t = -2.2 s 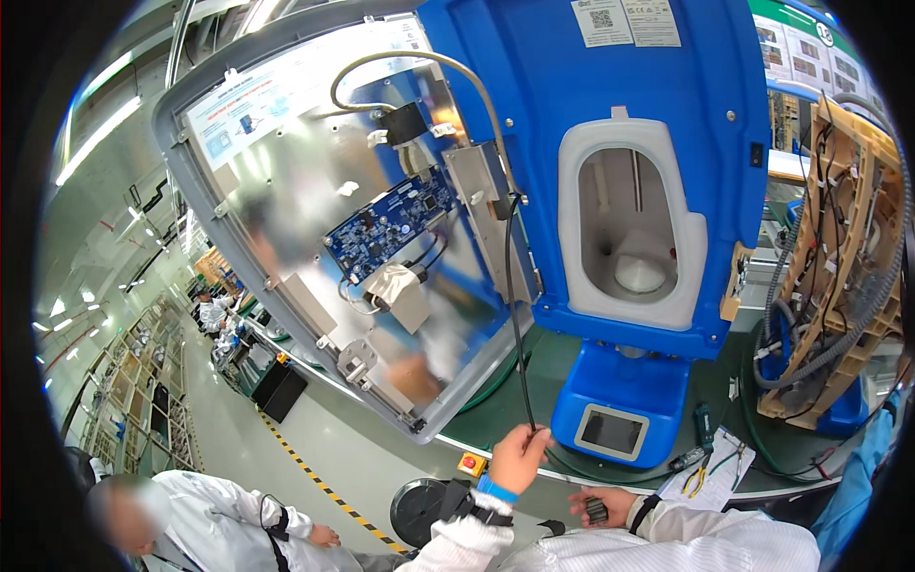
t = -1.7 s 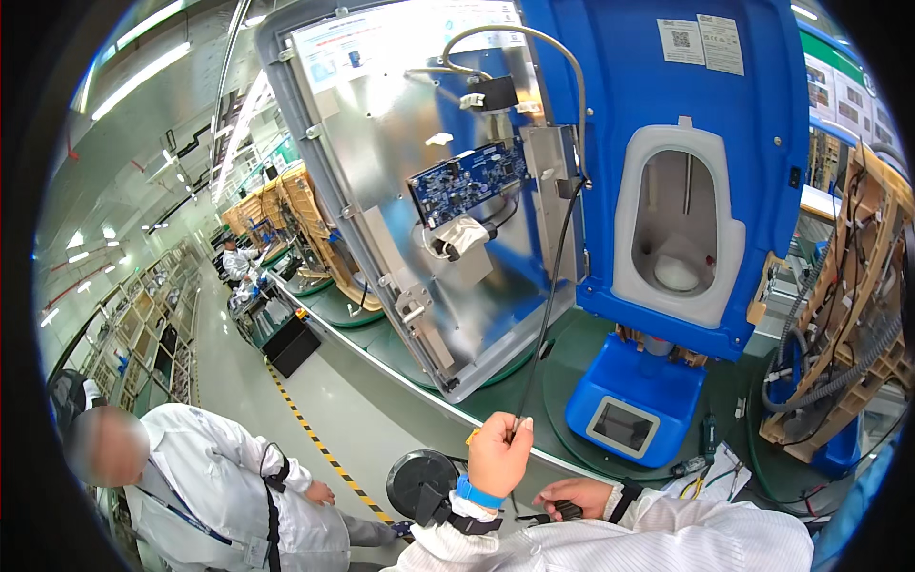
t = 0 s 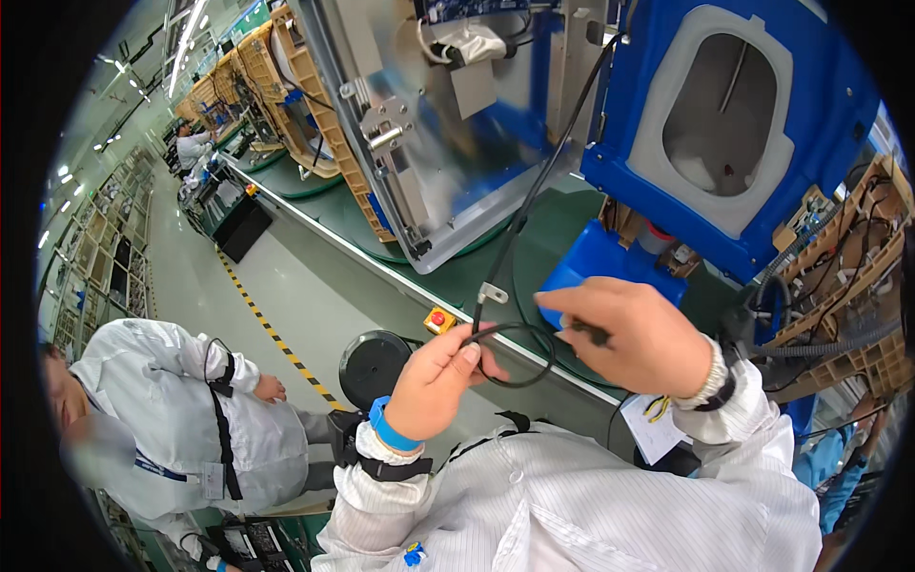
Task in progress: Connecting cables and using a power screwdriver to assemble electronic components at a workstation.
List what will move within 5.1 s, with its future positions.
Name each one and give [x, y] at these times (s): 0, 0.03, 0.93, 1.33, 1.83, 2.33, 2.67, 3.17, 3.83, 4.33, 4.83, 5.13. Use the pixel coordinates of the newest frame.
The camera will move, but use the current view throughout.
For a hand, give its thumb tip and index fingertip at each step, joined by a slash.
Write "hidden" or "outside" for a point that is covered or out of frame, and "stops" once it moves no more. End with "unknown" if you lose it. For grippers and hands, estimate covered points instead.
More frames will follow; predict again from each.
black cable with metal clamp: [509, 240] [506, 238] [531, 232] [499, 192] [492, 195] [517, 204] [529, 210] [520, 219] [515, 199] [473, 77] outside outside
large square black ferrite clamp: [590, 332] [601, 328] [508, 343] [470, 305] [459, 322] [470, 322] [484, 325] [472, 328] [477, 316] [482, 127] outside outside
left hand: [485, 358]/[507, 340] [483, 353]/[501, 332] [476, 340]/[477, 324] [443, 334]/[437, 315] [434, 341]/[430, 324] [465, 360]/[463, 342] [475, 369]/[475, 364] [464, 370]/[458, 366] [461, 338]/[460, 333] [433, 261]/[449, 261] outside outside
right hand: [578, 333]/[554, 304] [578, 344]/[557, 315] [503, 363]/[492, 353] [464, 320]/[460, 326] [477, 341]/[444, 312] [446, 342]/[448, 313] [441, 323]/[461, 329] [464, 338]/[453, 327] [524, 285]/[524, 270] [477, 212]/[513, 206] unknown

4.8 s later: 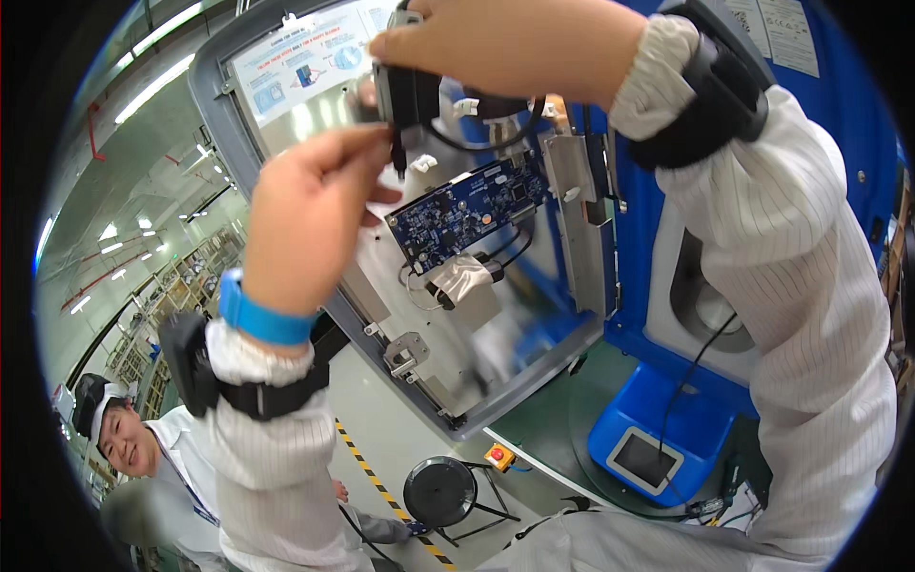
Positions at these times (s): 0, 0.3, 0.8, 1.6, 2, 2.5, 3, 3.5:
black cable with metal clamp: [479, 146] [507, 128] [494, 135] [462, 135] [466, 127] [469, 131] [486, 156] [437, 33]
large square black ferrite clamp: [407, 92] [427, 87] [415, 108] [401, 120] [405, 120] [414, 138] [422, 122] [423, 131]
left hand: [382, 153]/[392, 141] [434, 120]/[423, 139] [422, 140]/[408, 158] [426, 158]/[397, 173] [431, 151]/[406, 161] [444, 161]/[412, 169] [410, 137]/[400, 149] [414, 82]/[418, 95]
right hand: [442, 76]/[418, 51] [451, 55]/[446, 46] [424, 64]/[430, 53] [391, 77]/[409, 72] [391, 79]/[415, 81] [389, 87]/[416, 94] [399, 77]/[431, 94] [450, 88]/[468, 119]

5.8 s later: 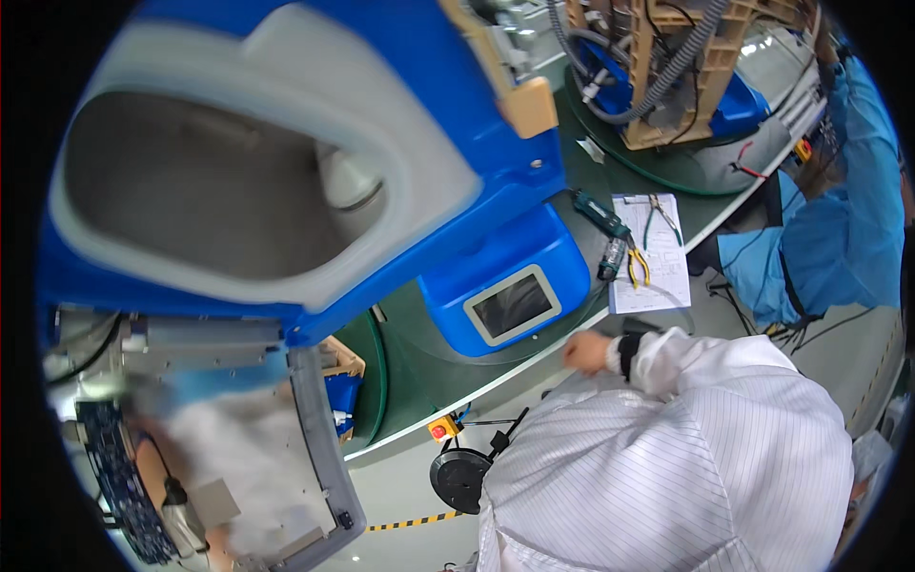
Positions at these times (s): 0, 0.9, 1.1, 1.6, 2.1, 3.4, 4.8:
left hand: outside [550, 490]/[548, 482] [591, 499]/[590, 491] outside outside unknown
right hand: [566, 361]/[568, 363] [589, 331]/[590, 326] [575, 322]/[578, 317] [566, 362]/[569, 354] [566, 454]/[570, 445] unknown

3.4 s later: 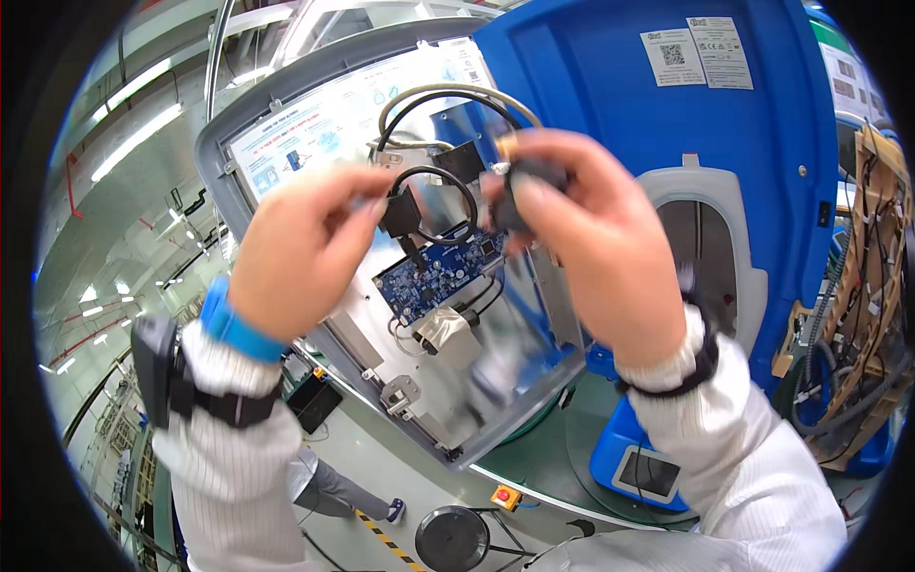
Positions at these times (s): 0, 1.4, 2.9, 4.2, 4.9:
small black ferrite clamp: [526, 193] [448, 147] hidden hidden hidden
small black ferrite clamp: hidden hidden hidden outside [412, 533]
left hand: [374, 219]/[384, 185] [414, 184]/[421, 159] [465, 511]/[459, 500] outside [444, 533]/[434, 519]
right hand: [531, 196]/[515, 160] [430, 189]/[423, 148] [553, 355]/[547, 342] outside [445, 546]/[425, 521]

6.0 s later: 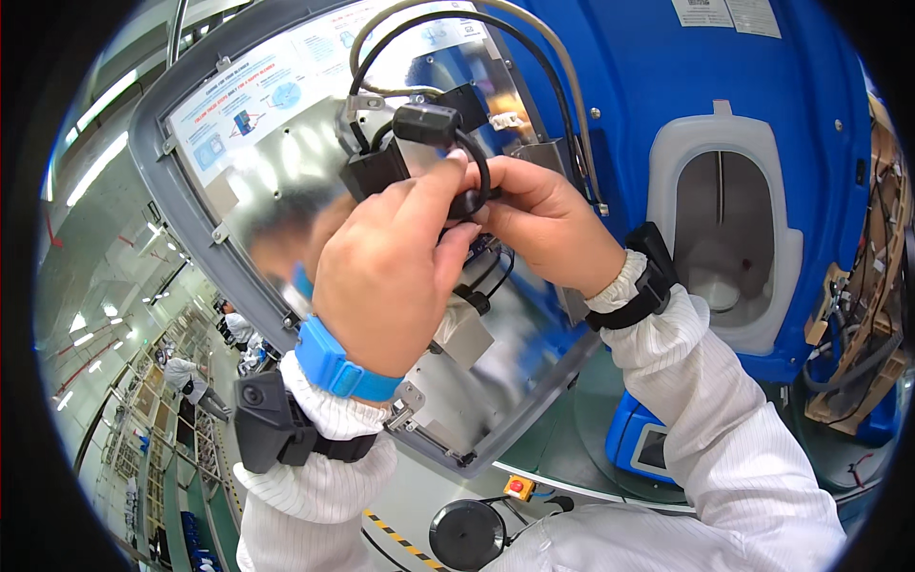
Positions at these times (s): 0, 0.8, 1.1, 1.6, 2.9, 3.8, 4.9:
black cable with metal clamp: [400, 29] [406, 42] [404, 37] [407, 46] [420, 26] [399, 38] [390, 44]
small black ferrite clamp: [426, 123] [426, 123] [426, 123] [426, 123] [434, 129] [426, 101] [441, 133]
small black ferrite clamp: [465, 203] [479, 216] [473, 229] [464, 236] [468, 205] [472, 168] [444, 236]
gray-framed metal door with circuit board: [365, 250] [365, 250] [365, 250] [365, 250] [365, 250] [365, 250] [421, 250]
left hand: [461, 233]/[453, 168] [455, 238]/[451, 210] [445, 243]/[448, 215] [443, 259]/[451, 215] [406, 122]/[414, 102] [369, 156]/[358, 153] [479, 466]/[463, 447]
right hand: [481, 204]/[448, 187] [497, 259]/[481, 204] [482, 255]/[452, 191] [471, 263]/[469, 217] [467, 219]/[455, 177] [468, 109]/[460, 111] [466, 251]/[447, 221]

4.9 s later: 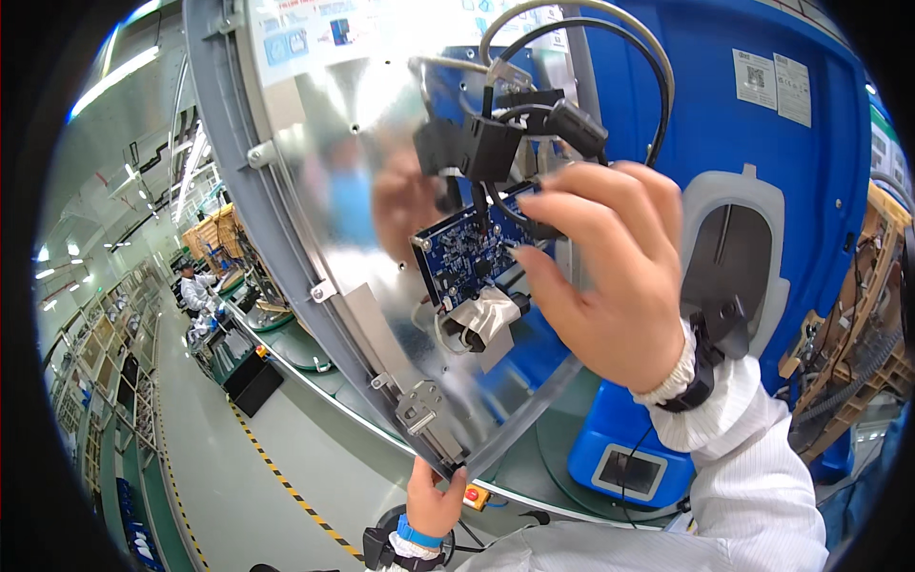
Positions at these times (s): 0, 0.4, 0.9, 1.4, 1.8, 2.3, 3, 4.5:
black cable with metal clamp: [550, 27] [543, 30] [515, 40] [496, 182] [480, 72] [538, 14] [527, 19] [516, 15]
large square black ferrite clamp: [490, 149] [493, 140] [485, 144] [483, 138] [487, 137] [469, 148] stops
small black ferrite clamp: [576, 127] [567, 113] [564, 123] [558, 114] [570, 106] [530, 100] stops
small black ferrite clamp: [540, 225] hidden hidden hidden hidden [534, 184] [535, 173] [539, 181]
gray-framed metal door with circuit board: [422, 243] [431, 248] [429, 256] [399, 256] [374, 254] [381, 248] [402, 242] [411, 253]
left hand: [462, 472]/[447, 451] [471, 479]/[458, 466] [472, 485]/[460, 472] [471, 491]/[461, 473] [472, 494]/[460, 481] [468, 493]/[454, 480] [471, 494]/[459, 470] [475, 494]/[465, 476]
right hand: [550, 245]/[559, 211] [533, 207]/[526, 186] [519, 209]/[507, 191] [519, 196]/[509, 184] [537, 209]/[519, 187] [557, 138]/[559, 113] [529, 116]/[527, 113] [554, 134]/[554, 126]

